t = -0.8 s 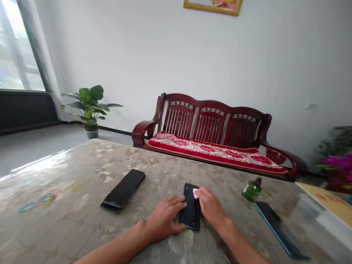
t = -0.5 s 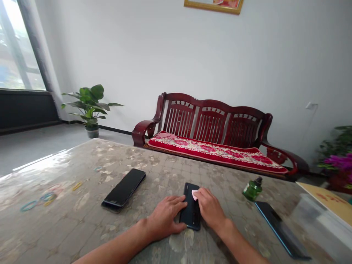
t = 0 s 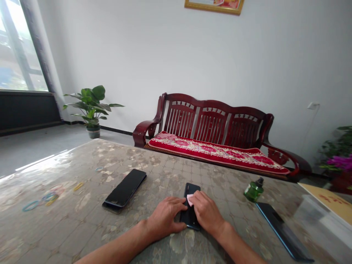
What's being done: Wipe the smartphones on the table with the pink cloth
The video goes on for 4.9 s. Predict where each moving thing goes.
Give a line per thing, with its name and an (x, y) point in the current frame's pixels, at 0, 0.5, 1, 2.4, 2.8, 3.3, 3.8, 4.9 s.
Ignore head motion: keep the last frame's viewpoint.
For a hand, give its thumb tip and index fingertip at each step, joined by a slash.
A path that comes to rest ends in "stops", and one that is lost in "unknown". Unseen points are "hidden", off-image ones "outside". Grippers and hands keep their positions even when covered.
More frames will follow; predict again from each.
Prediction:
dark blue smartphone: (191, 206) (190, 205) (192, 206) (187, 197) (184, 193) (184, 193) (183, 193) (187, 195)
small pink cloth: (190, 199) (190, 203) (195, 195) (197, 179) (195, 183) (196, 181) (193, 182) (201, 187)
left hand: (183, 228)/(189, 210) (182, 226)/(188, 212) (181, 224)/(185, 211) (176, 201)/(183, 197) (178, 197)/(181, 195) (177, 195)/(179, 193) (177, 195)/(179, 194) (173, 197)/(177, 194)
right hand: (196, 203)/(189, 204) (196, 208)/(189, 211) (202, 199)/(194, 200) (200, 180)/(195, 178) (200, 187)/(192, 183) (199, 186)/(193, 182) (197, 186)/(191, 183) (203, 189)/(200, 186)

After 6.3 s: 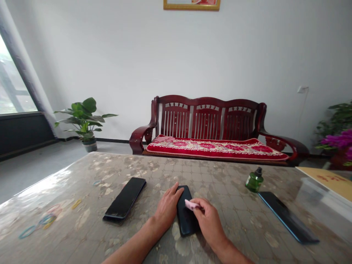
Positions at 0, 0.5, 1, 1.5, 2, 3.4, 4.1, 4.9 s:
dark blue smartphone: (187, 210) (187, 213) (187, 215) (197, 209) stops
small pink cloth: (190, 205) (190, 209) (201, 195) (201, 194) (194, 187) (191, 192) (194, 192) (194, 196)
left hand: (173, 201)/(183, 189) (176, 202)/(185, 189) (182, 243)/(187, 206) (193, 238)/(196, 208) (191, 235)/(197, 213) (192, 234)/(198, 214) (193, 233)/(198, 217) (191, 231)/(195, 217)
right hand: (194, 206)/(189, 204) (193, 209)/(187, 210) (203, 198)/(200, 193) (206, 198)/(198, 194) (198, 189)/(192, 189) (195, 193)/(190, 195) (200, 193)/(193, 195) (200, 199)/(193, 201)

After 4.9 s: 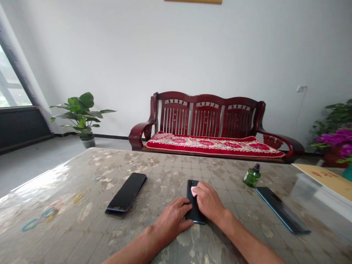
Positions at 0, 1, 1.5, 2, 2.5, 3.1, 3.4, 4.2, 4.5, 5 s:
dark blue smartphone: (195, 202) (196, 200) (196, 199) (194, 198) (194, 198) (195, 197) (194, 195) (188, 182) stops
small pink cloth: (194, 191) (198, 186) (198, 198) (193, 201) (192, 202) (202, 185) (203, 183) (187, 185) (193, 169) (197, 167)
left hand: (191, 224)/(195, 210) (189, 221)/(193, 211) (189, 219)/(193, 212) (189, 218)/(193, 212) (190, 217)/(192, 213) (202, 221)/(195, 197) (199, 213)/(193, 193) (180, 195)/(185, 190) (178, 196)/(182, 187) (177, 194)/(181, 188)
right hand: (199, 194)/(193, 195) (202, 189)/(197, 192) (205, 200)/(196, 201) (199, 203)/(194, 207) (196, 202)/(191, 207) (201, 186)/(199, 185) (203, 185)/(202, 182) (191, 188)/(183, 184) (197, 172)/(189, 170) (202, 171)/(195, 166)

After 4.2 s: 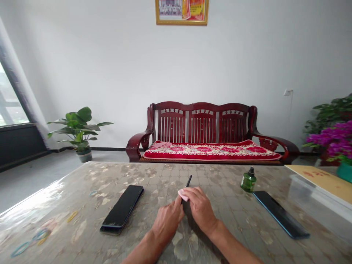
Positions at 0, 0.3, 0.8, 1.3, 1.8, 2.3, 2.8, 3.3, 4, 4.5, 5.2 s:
dark blue smartphone: (185, 191) (184, 193) (184, 192) (183, 193) (189, 198) (192, 201) stops
small pink cloth: (183, 194) (189, 178) (194, 175) (196, 178) (193, 176) (189, 179) (193, 179) (189, 194) (193, 185) (194, 185) (191, 192)
left hand: (177, 206)/(182, 200) (176, 206)/(180, 197) (175, 204)/(179, 198) (173, 197)/(177, 192) (183, 216)/(186, 195) (190, 220)/(189, 208) (187, 224)/(190, 207) (187, 223)/(191, 210) stops
right hand: (187, 197)/(179, 193) (194, 180)/(185, 178) (199, 179)/(192, 174) (197, 179)/(194, 177) (195, 179)/(191, 177) (191, 181)/(187, 179) (196, 181)/(191, 180) (195, 193)/(189, 198) (196, 186)/(191, 189) (198, 187)/(194, 192) (195, 193)/(190, 198)

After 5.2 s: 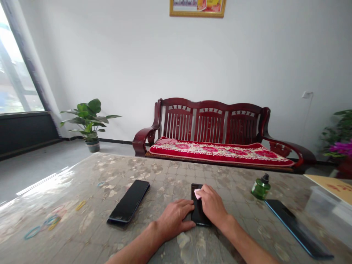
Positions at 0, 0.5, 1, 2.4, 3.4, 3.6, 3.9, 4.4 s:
small pink cloth: (197, 193) (199, 192) (195, 189) (202, 208) (211, 197) (214, 199) (202, 202) (202, 191)
left hand: (193, 225)/(197, 211) (193, 226)/(197, 211) (193, 225)/(197, 212) (191, 211)/(197, 211) (190, 210)/(189, 196) (185, 213)/(187, 195) (184, 213)/(185, 196) (184, 213)/(185, 197)
right hand: (202, 195)/(197, 199) (202, 195)/(197, 198) (198, 191)/(195, 196) (208, 211)/(201, 214) (216, 200)/(208, 196) (219, 202)/(210, 199) (206, 204)/(200, 205) (205, 193)/(200, 196)

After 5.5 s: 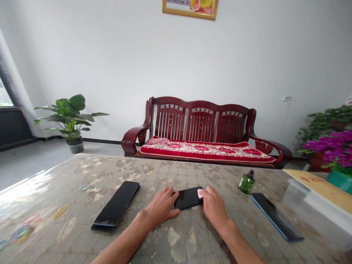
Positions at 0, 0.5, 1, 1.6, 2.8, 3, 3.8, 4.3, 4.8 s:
dark blue smartphone: (188, 198) (189, 192) (186, 188) (188, 194) (190, 218) (193, 221) (269, 207) stops
small pink cloth: (200, 194) (187, 193) (206, 193) stops
left hand: (177, 211)/(178, 200) (176, 197)/(174, 201) (174, 192)/(172, 198) (184, 209)/(182, 208) (187, 202)/(185, 211) (188, 200)/(190, 208) (178, 193)/(177, 191) stops
right hand: (206, 195)/(198, 196) (191, 197)/(185, 194) (208, 192)/(201, 189) (187, 190)/(190, 191) (199, 245)/(184, 197) (205, 245)/(192, 200) (263, 210)/(271, 199) (259, 207)/(271, 199) (258, 204)/(264, 198)

